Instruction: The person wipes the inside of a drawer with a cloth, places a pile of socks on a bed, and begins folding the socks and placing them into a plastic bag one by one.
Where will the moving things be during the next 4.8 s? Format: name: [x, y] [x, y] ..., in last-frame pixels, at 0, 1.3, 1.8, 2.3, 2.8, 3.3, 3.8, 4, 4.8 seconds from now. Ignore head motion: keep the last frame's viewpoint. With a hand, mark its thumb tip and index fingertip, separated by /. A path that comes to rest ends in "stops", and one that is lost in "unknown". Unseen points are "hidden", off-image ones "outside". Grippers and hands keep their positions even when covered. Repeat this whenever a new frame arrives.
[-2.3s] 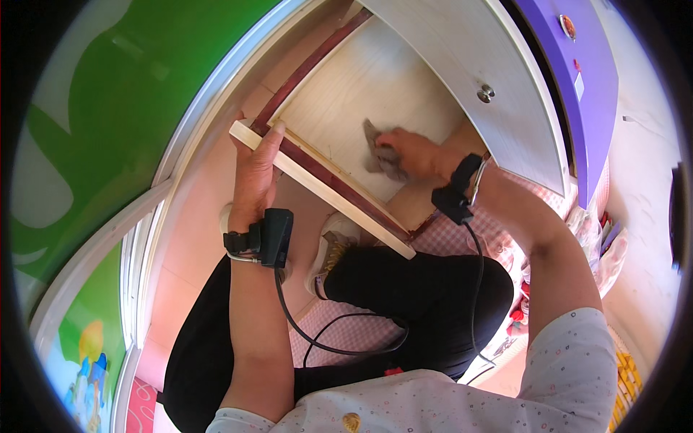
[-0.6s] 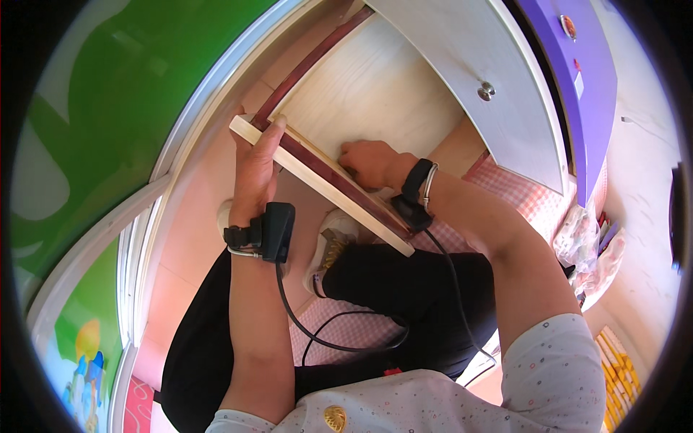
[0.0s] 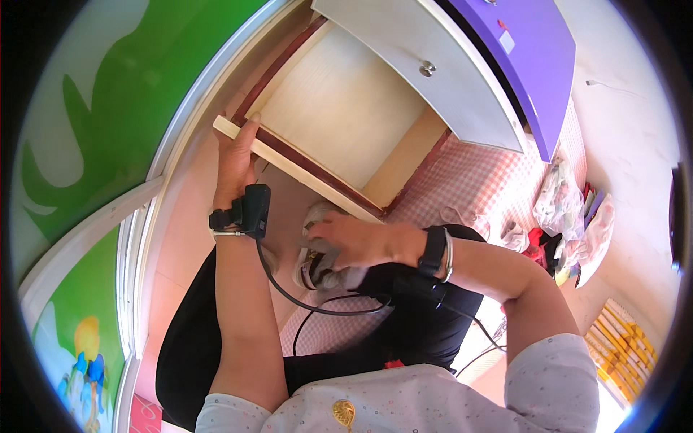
grey wiping cloth: [330, 265] [552, 70] stops
fluffy pink sock with blue spot: hidden [537, 306] [537, 307] [523, 324] [512, 335] [501, 345] stops
black and white sock bunch: hidden [540, 246] [540, 246] [540, 246] [547, 253] [529, 285] [506, 324] stops
clear plastic zip bag: [558, 200] [558, 200] [558, 200] [558, 200] [558, 200] [558, 200] [558, 200] [555, 197] [600, 269]
bundle of pastel socks: hidden [546, 180] [546, 180] [546, 180] [546, 180] [546, 180] [546, 180] [547, 183] [595, 250]
left hand: [255, 113]/[241, 102] [224, 244]/[217, 205] [369, 291]/[368, 266] [362, 277]/[360, 259] [347, 278]/[344, 263] [363, 266]/[357, 255] [362, 269]/[356, 257] [351, 272]/[345, 261] [377, 261]/[371, 249]
right hand: [337, 264]/[310, 237] [492, 225]/[492, 200] [514, 286]/[519, 280] [509, 305]/[512, 296] [538, 254]/[558, 246] [521, 279]/[525, 269] [543, 252]/[550, 242] [550, 219]/[567, 215] [617, 268]/[612, 267]

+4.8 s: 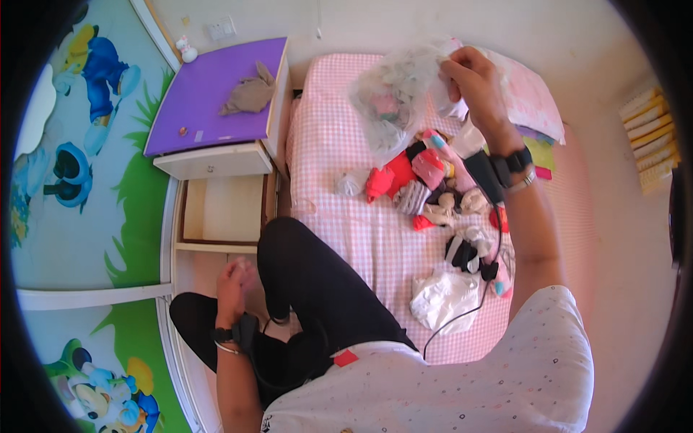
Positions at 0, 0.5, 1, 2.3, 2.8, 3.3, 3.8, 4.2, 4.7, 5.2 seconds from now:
clear plastic zip bag: [398, 100] [385, 232] [384, 238] [363, 255] [353, 248] [391, 271] [410, 276] [408, 270] [408, 273] [423, 286]
bundle of pastel socks: [392, 100] [375, 232] [378, 234] [346, 246] [343, 247] [389, 265] [403, 268] [401, 263] [406, 272] [417, 283]
left hand: [240, 263]/[245, 261] [285, 255]/[296, 246] [356, 225]/[353, 217] [300, 199]/[307, 191] [313, 205]/[318, 196] [405, 237]/[418, 232] [371, 209]/[375, 207] [373, 220]/[372, 216] [410, 245]/[407, 256] [395, 275]/[394, 285]
right hand: [443, 66]/[447, 72] [447, 262]/[448, 257] [446, 248]/[444, 243] [446, 297]/[440, 289] [411, 251]/[408, 242] [427, 253]/[425, 244] [454, 266]/[448, 261] [442, 270]/[437, 274] [430, 293]/[429, 291] [467, 252]/[468, 242]

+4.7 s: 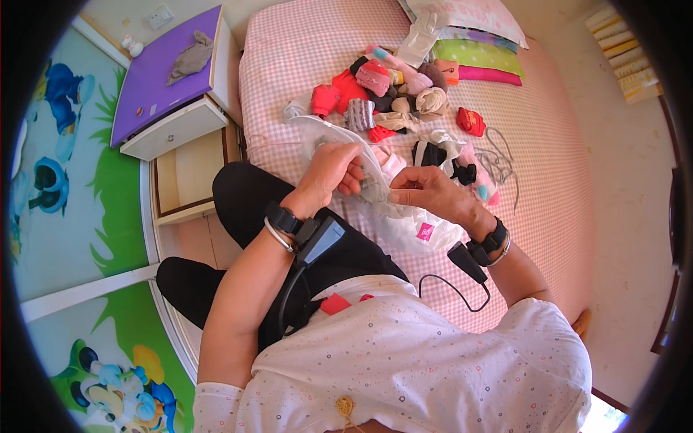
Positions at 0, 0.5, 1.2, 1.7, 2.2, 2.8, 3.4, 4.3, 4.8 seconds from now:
clear plastic zip bag: [370, 184] [389, 195] [370, 182] [377, 164] [390, 73] [361, 26] [258, 127] [291, 167] [269, 188]
bundle of pastel socks: [366, 182] [381, 191] [353, 183] [364, 169] [419, 128] stops
left hand: [362, 150]/[363, 164] [352, 184]/[354, 196] [303, 171]/[305, 162] [327, 141]/[318, 140] outside outside [160, 73]/[155, 76] [233, 186]/[223, 167] [204, 203]/[207, 199]
right hand: [394, 196]/[394, 197] [427, 146]/[426, 137] [356, 201]/[359, 160] [375, 160]/[371, 146] [447, 128]/[431, 121] [438, 147]/[447, 125] [341, 199]/[338, 184] [332, 209]/[337, 206] [359, 126]/[365, 124]

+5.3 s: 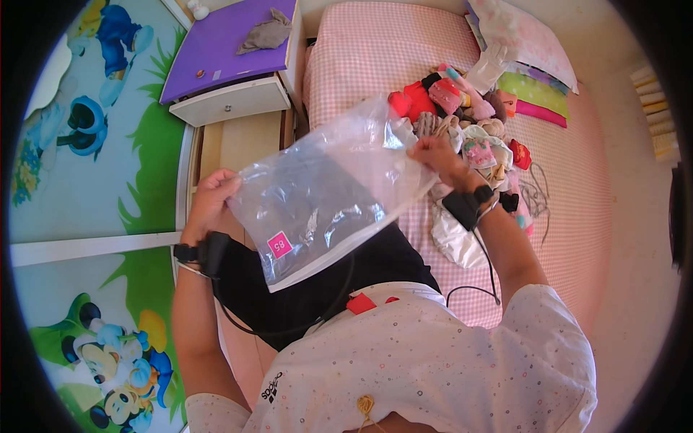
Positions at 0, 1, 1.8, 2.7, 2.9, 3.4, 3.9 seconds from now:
clear plastic zip bag: [325, 193] [336, 189] [281, 183] [269, 238] [282, 255] [383, 246] [366, 206]
white folded garment: [459, 236] [459, 236] [459, 236] [459, 236] [463, 236] [495, 283] [501, 289]
left hand: [238, 179]/[239, 179] [249, 205]/[252, 199] [219, 201]/[227, 194] [192, 250]/[201, 241] [202, 261]/[209, 246] [308, 206]/[314, 199] [298, 155]/[288, 131]
right hand: [408, 151]/[413, 155] [429, 182]/[425, 193] [417, 259]/[436, 255] [486, 228]/[502, 223] [473, 226]/[474, 221] [520, 278]/[529, 271] [479, 226]/[481, 219]

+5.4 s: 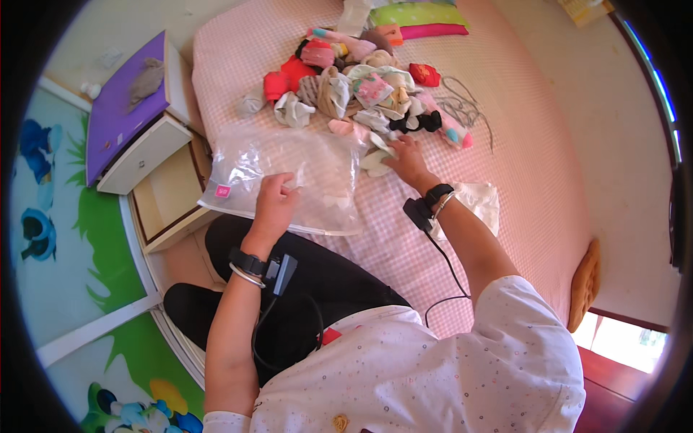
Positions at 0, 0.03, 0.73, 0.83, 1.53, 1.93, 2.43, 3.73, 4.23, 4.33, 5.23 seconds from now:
pale green printed sock: [378, 156] [383, 156] [308, 248] [310, 250] [283, 280] [279, 265] [280, 250] [249, 268] [249, 270] [251, 267] [251, 281]
left hand: [291, 192]/[287, 176] [295, 193]/[294, 178] [300, 219]/[319, 195] [302, 235]/[304, 202] [265, 259]/[272, 254] [253, 252]/[261, 245] [278, 266]/[261, 264] [244, 281]/[245, 280] [242, 285]/[245, 282] [243, 285]/[245, 284] [235, 266]/[234, 265]
right hand: [393, 154]/[396, 138] [394, 155]/[396, 139] [338, 202]/[317, 187] [337, 191]/[314, 187] [325, 195]/[295, 180] [323, 187]/[295, 178] [317, 192]/[297, 185] [298, 278]/[304, 273] [246, 244]/[256, 233] [252, 243]/[259, 233] [253, 252]/[258, 243]

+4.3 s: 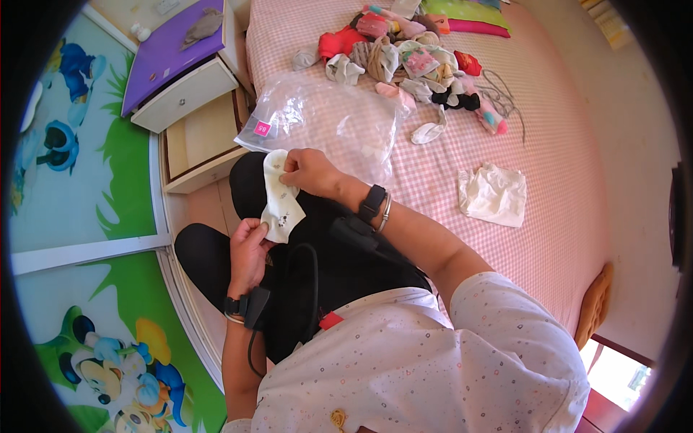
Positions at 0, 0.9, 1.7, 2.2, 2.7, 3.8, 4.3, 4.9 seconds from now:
pale green printed sock: [279, 198] [277, 206] [284, 197] [281, 192] [281, 201] [285, 193] [293, 188] [285, 193]
left hand: [263, 224]/[265, 224] [262, 197]/[260, 197] [265, 195]/[267, 191] [255, 210]/[257, 211] [262, 215]/[264, 219] [293, 218]/[293, 213] [280, 213]/[280, 210] [234, 215]/[241, 213]
right hand: [283, 181]/[291, 175] [284, 184]/[292, 176] [284, 169]/[276, 166] [305, 154]/[296, 151] [313, 163]/[307, 150] [307, 162]/[307, 161] [318, 142]/[318, 142] [445, 50]/[447, 42]

